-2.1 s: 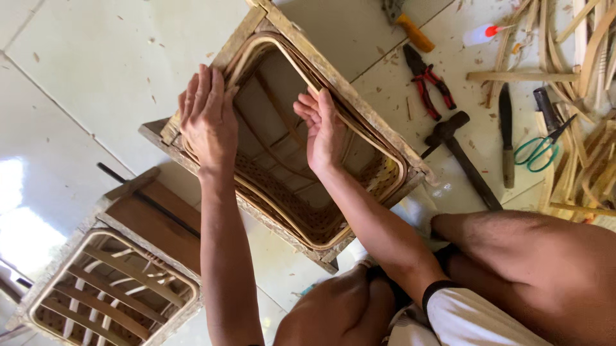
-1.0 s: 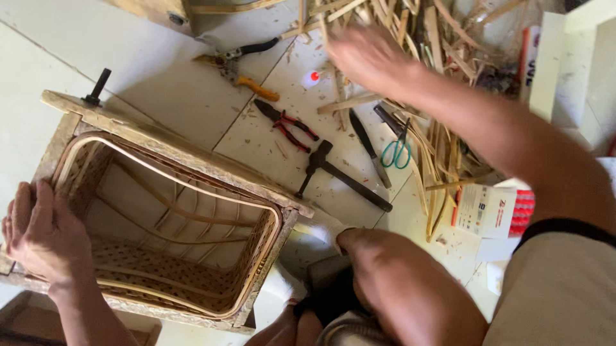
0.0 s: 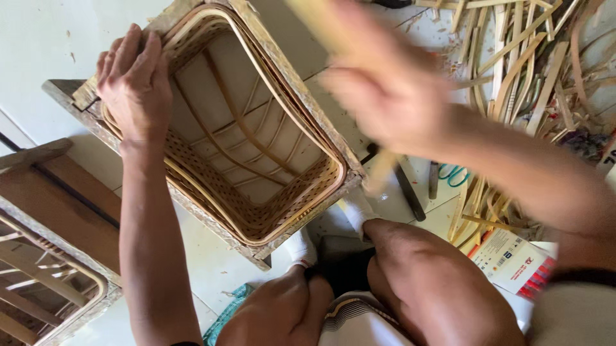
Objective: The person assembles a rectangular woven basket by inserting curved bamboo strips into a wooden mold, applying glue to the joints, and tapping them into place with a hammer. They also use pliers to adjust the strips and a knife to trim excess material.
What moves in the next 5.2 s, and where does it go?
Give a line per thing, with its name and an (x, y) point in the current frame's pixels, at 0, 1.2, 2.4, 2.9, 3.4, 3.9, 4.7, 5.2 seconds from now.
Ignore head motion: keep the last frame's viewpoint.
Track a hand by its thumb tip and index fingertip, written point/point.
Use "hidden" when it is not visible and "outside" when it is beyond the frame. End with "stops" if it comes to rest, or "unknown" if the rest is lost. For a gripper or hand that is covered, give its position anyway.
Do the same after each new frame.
wooden mold with woven basket: (226, 130) (226, 130) (233, 129) (226, 128) (219, 94) (232, 129) (223, 128) (246, 106)
curved bamboo strip: (342, 58) (265, 103) (206, 74) stops
ball-peen hammer: (406, 187) (406, 187) (406, 187) (406, 187) (406, 187) (406, 187) (401, 173) (406, 147)
left hand: (156, 51)/(158, 43) (155, 49)/(170, 29) (156, 75)/(110, 51) (156, 74)/(119, 78) (116, 87)/(98, 113) (160, 176)/(144, 194) (149, 168)/(128, 171) (164, 143)/(139, 154)
right hand: (353, 74)/(359, 25) (211, 75)/(195, 53) (301, 136)/(309, 95) (312, 148)/(321, 105) (299, 57)/(285, 15) (317, 48)/(315, 21) (391, 151)/(395, 145) (400, 141)/(406, 136)

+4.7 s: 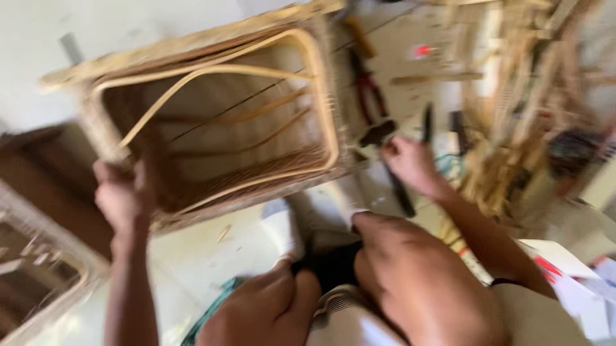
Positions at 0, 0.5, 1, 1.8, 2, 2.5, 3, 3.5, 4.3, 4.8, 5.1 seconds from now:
wooden mold with woven basket: (217, 120) (239, 98) (231, 94) (234, 91) (234, 92) (234, 110) (233, 117) (226, 121) (212, 123) (212, 126) (213, 115)
ball-peen hammer: (393, 168) (399, 143) (229, 205) (181, 211) (177, 209) (274, 157) (225, 191) (239, 156) (369, 135) (400, 164) (389, 156)
left hand: (142, 158)/(121, 161) (157, 133)/(132, 144) (159, 123)/(134, 131) (165, 127)/(139, 131) (161, 124)/(136, 131) (168, 161)/(148, 174) (162, 175)/(137, 173) (156, 175)/(135, 175) (289, 193)/(276, 160) (291, 194)/(279, 167) (282, 193)/(273, 161)
right hand: (384, 147)/(388, 141) (393, 138)/(400, 133) (268, 196)/(248, 178) (220, 208)/(200, 187) (213, 208)/(193, 188) (262, 125)/(261, 146) (202, 149)/(194, 173) (235, 143)/(242, 161) (365, 146)/(364, 135) (395, 168)/(400, 155) (385, 160)/(390, 150)

